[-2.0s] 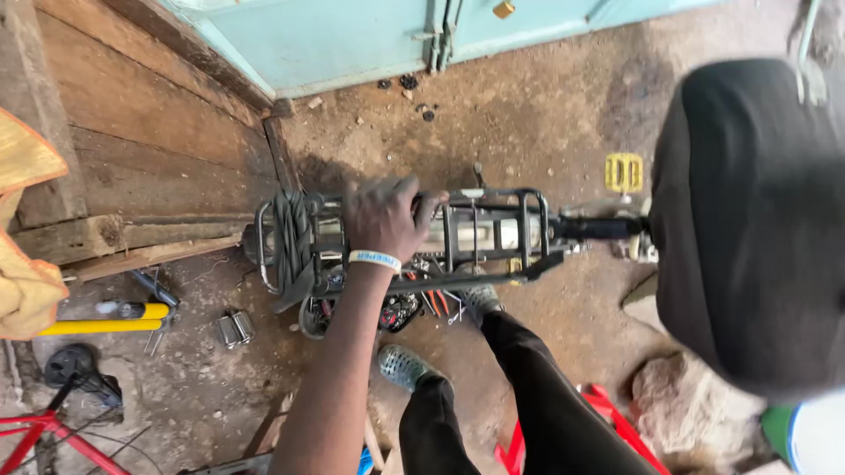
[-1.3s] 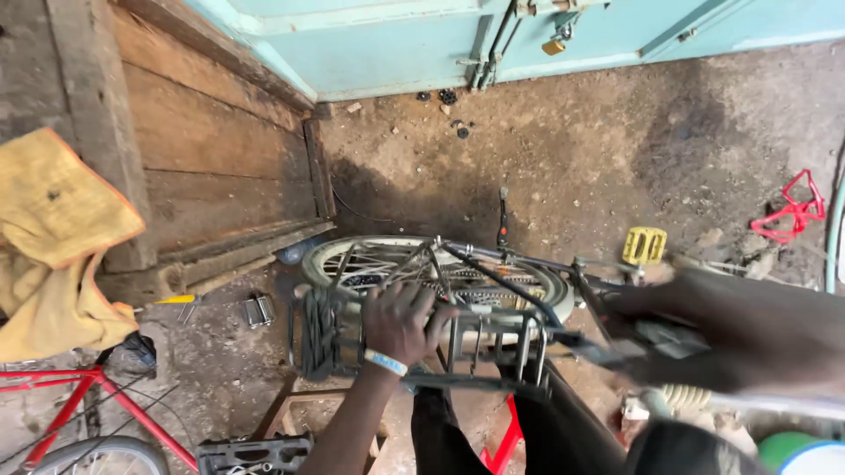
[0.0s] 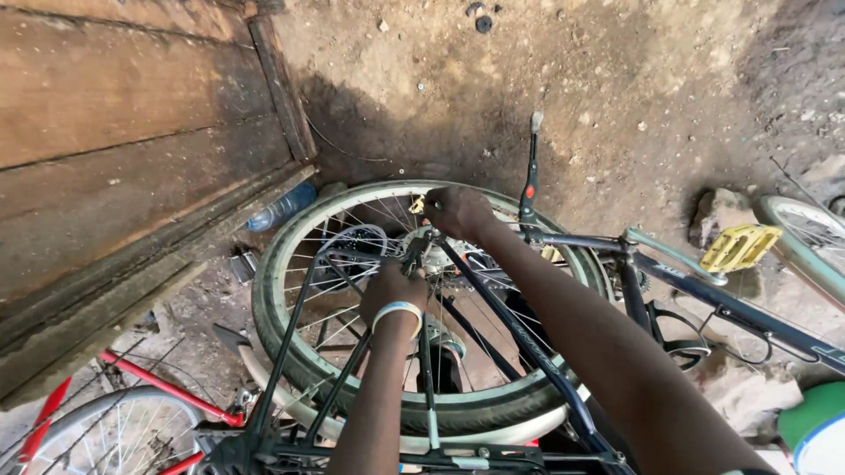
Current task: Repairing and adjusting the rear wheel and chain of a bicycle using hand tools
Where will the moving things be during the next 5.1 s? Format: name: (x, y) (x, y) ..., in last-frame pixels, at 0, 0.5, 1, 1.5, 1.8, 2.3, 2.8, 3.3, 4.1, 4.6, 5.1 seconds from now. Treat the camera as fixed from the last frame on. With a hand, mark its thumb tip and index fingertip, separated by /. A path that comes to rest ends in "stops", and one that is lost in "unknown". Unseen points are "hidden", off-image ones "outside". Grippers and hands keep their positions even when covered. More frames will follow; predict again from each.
dark metal pliers: (413, 256) (415, 257) (413, 257) (421, 251) (422, 250) (423, 251) (431, 250) (435, 248) stops
flat silver wrench: (437, 207) (443, 206) hidden hidden hidden hidden hidden (473, 217) stops
left hand: (419, 268)/(400, 272) (408, 267)/(403, 272) (410, 269)/(404, 279) (415, 267)/(411, 274) (412, 265)/(412, 270) (414, 267)/(420, 275) (422, 263)/(423, 269) (421, 261)/(428, 269) (430, 263)/(435, 272) (434, 258)/(430, 269) (430, 266)/(435, 278)
right hand: (422, 208)/(424, 208) (426, 211)/(432, 209) (424, 228)/(426, 221) (432, 233)/(431, 228) (435, 227)/(436, 229) (440, 235)/(442, 241) (443, 233)/(446, 245) (452, 238)/(458, 245) (458, 235)/(459, 240) (452, 228)/(459, 237) (459, 236)/(465, 238)

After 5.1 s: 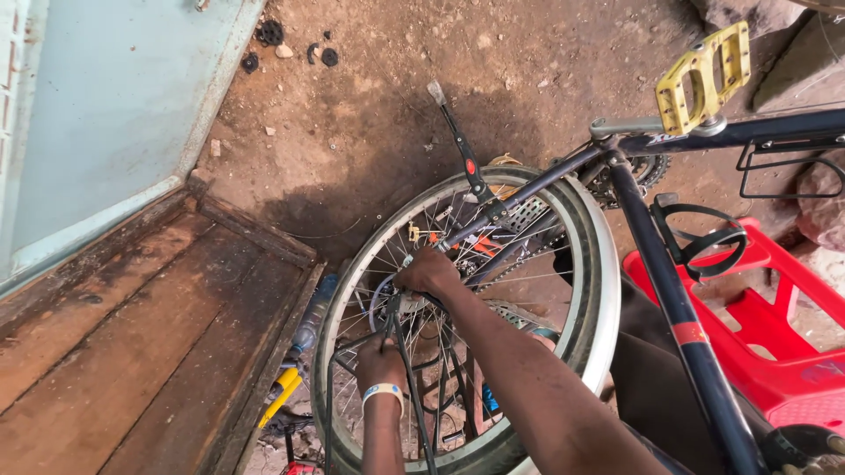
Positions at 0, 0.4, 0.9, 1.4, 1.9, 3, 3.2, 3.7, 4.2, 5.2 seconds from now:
dark metal pliers: (389, 321) (389, 335) (386, 354) hidden hidden hidden hidden hidden hidden hidden
flat silver wrench: (408, 261) (409, 261) (406, 268) (406, 267) (405, 267) (407, 275) (404, 275) (396, 276) (408, 278) (407, 269)
left hand: (388, 341)/(403, 343) (400, 373)/(402, 359) (406, 402)/(413, 385) (394, 339)/(409, 328) (401, 336)/(412, 347) (406, 335)/(418, 343) (402, 340)/(415, 348) (401, 345)/(412, 355) (403, 344)/(415, 356) (414, 333)/(426, 348)
right hand: (405, 288)/(411, 285) (399, 288)/(408, 288) (395, 287)/(409, 292) (398, 293)/(409, 292) (393, 285)/(404, 292) (400, 295)/(412, 298) (397, 299)/(414, 300) (389, 298)/(403, 305) (394, 296)/(407, 279) (406, 290)/(420, 283)

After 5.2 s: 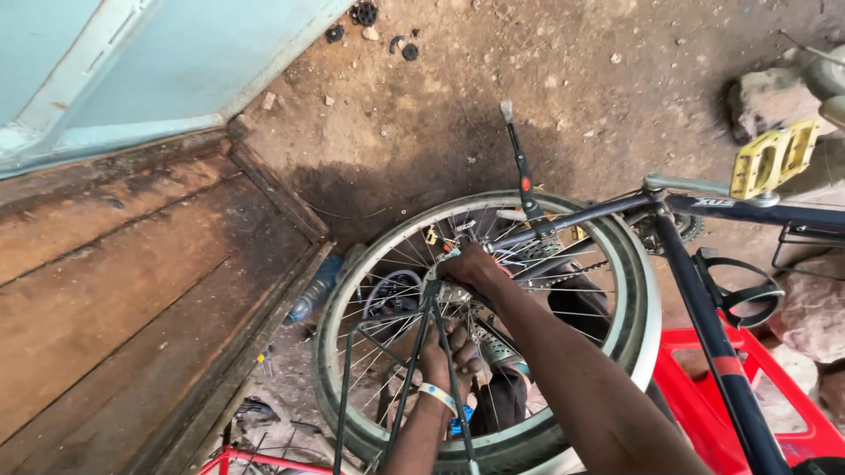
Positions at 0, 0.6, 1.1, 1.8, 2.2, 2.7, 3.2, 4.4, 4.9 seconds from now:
flat silver wrench: (450, 255) (448, 256) (428, 235) (417, 233) (417, 234) (417, 234) hidden (432, 265) (437, 255)
left hand: (443, 316)/(454, 332) (433, 321)/(450, 334) (433, 317)/(455, 332) (430, 320)/(452, 334) stops
right hand: (445, 274)/(458, 272) (442, 272)/(450, 277) (421, 244)/(427, 237) (417, 258)/(420, 257) (422, 264)/(420, 260) (419, 269)/(422, 264) (429, 269)/(425, 260) (409, 257)/(403, 255) (428, 261)/(415, 246)

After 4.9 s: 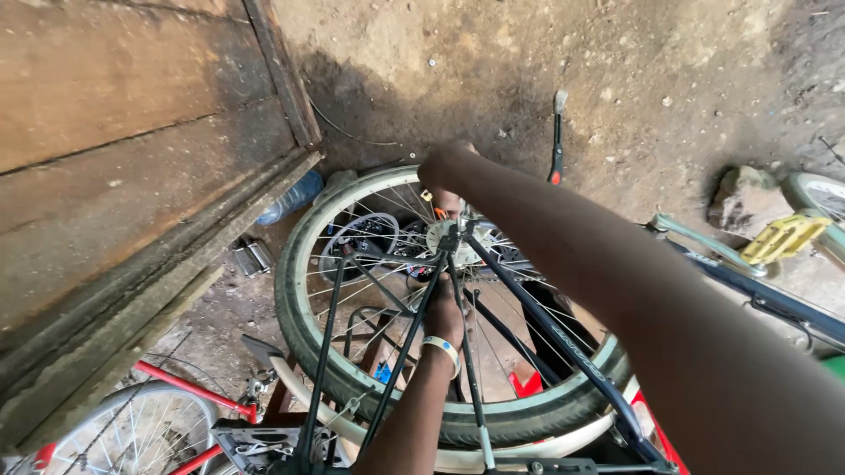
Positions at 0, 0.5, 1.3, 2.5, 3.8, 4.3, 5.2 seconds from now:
left hand: (443, 277)/(465, 302) (442, 275)/(462, 301) (443, 270)/(474, 304) (452, 299)/(471, 317) (458, 303)/(473, 322) (460, 298)/(474, 320) (457, 295)/(474, 321)
right hand: (456, 213)/(440, 193) (454, 211)/(461, 203) (458, 213)/(456, 204) (450, 211)/(458, 207) (436, 219)/(438, 188) (442, 208)/(453, 195) (480, 198)/(475, 198)

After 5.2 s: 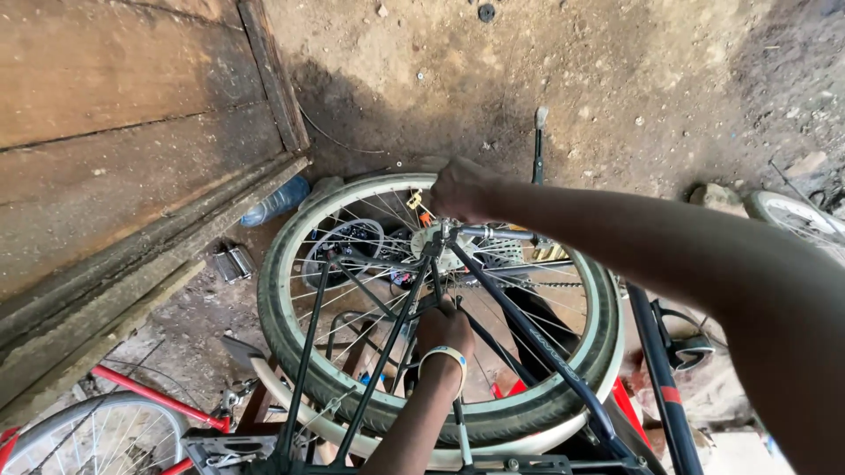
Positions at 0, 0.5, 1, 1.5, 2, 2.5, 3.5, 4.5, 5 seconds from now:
flat silver wrench: (446, 224) (449, 217) (452, 210) (443, 218) (441, 210) (447, 212) (457, 217) (460, 208) (432, 233)
left hand: (443, 295)/(459, 323) (447, 294)/(456, 318) (472, 313)/(454, 342) (432, 236)/(432, 212) (443, 210)/(445, 209) (447, 217)/(444, 223) (463, 197)/(461, 206) (448, 197)/(453, 203) (441, 206)/(442, 217)
right hand: (466, 205)/(461, 205) (438, 201)/(432, 193) (431, 217)/(456, 208) (444, 215)/(446, 199) (440, 209)/(445, 196) (401, 190)/(408, 185) (491, 252)/(486, 243) (464, 202)/(468, 210) (419, 285)/(429, 258)

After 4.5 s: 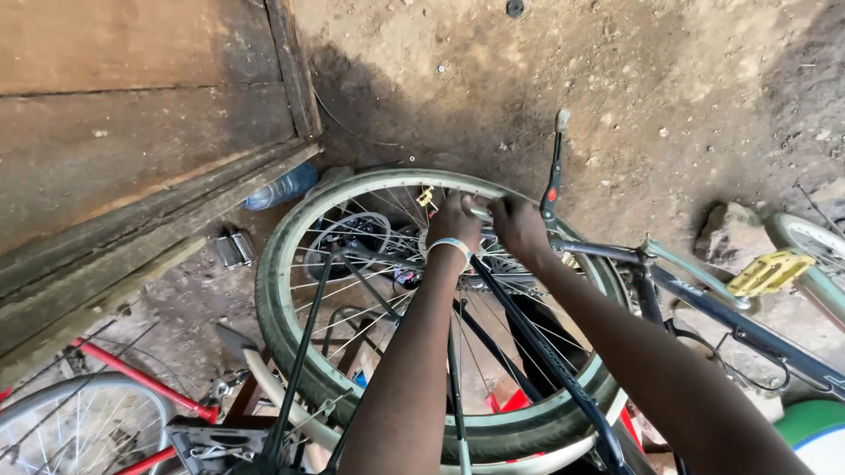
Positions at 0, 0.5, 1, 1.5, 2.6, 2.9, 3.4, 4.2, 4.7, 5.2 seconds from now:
flat silver wrench: (481, 208) (453, 230) (423, 209) (484, 217) (458, 227) (471, 232) (461, 255) (444, 233) (433, 218) (423, 227)
left hand: (469, 196)/(473, 204) (463, 204)/(462, 216) (388, 187)/(400, 197) (479, 209)/(476, 216) (468, 205)/(468, 204) (471, 205)/(466, 211) (416, 214)/(426, 221) (414, 193)/(411, 208) (412, 192)/(412, 201) (394, 181)/(402, 197)
right hand: (486, 202)/(488, 211) (437, 283)/(449, 256) (420, 222)/(427, 212) (486, 209)/(483, 218) (461, 216)/(450, 238) (469, 266)/(476, 239) (445, 253)/(450, 238) (430, 240)/(437, 229) (428, 233)/(438, 223) (413, 243)/(417, 227)

